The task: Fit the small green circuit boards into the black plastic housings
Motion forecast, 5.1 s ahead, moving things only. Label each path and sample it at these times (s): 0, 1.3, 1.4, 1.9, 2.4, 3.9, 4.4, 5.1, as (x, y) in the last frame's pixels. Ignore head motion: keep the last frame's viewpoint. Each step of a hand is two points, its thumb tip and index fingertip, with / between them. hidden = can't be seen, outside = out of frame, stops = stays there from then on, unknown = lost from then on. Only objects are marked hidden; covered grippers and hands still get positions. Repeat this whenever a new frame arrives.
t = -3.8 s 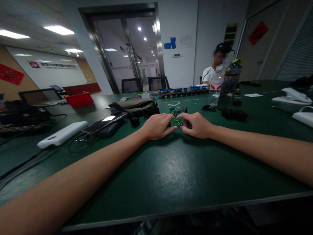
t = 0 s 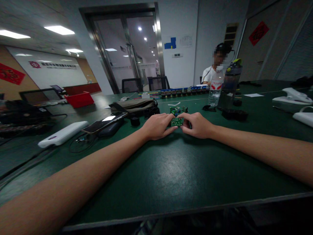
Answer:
left hand: (177, 127)/(172, 122) (177, 127)/(173, 121) (177, 127)/(173, 121) (177, 127)/(172, 120) (178, 127)/(171, 122) (178, 128)/(171, 122) (174, 127)/(170, 113) (167, 127)/(169, 118)
right hand: (181, 128)/(176, 122) (182, 128)/(176, 122) (182, 128)/(176, 122) (182, 128)/(177, 122) (182, 128)/(176, 122) (182, 128)/(176, 122) (183, 121)/(180, 115) (183, 126)/(180, 119)

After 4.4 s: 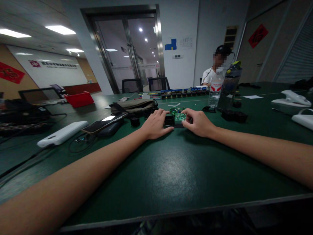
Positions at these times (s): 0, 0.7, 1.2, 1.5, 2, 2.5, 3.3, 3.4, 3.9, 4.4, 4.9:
small green circuit board: (180, 118) (181, 121) (179, 122) (178, 124) stops
left hand: (174, 128)/(170, 114) (167, 128)/(169, 118) (176, 131)/(176, 117) (177, 129)/(175, 122) (178, 130)/(175, 123) (178, 129)/(173, 124) stops
right hand: (183, 122)/(180, 116) (183, 126)/(180, 119) (182, 127)/(178, 120) (181, 129)/(176, 124) stops

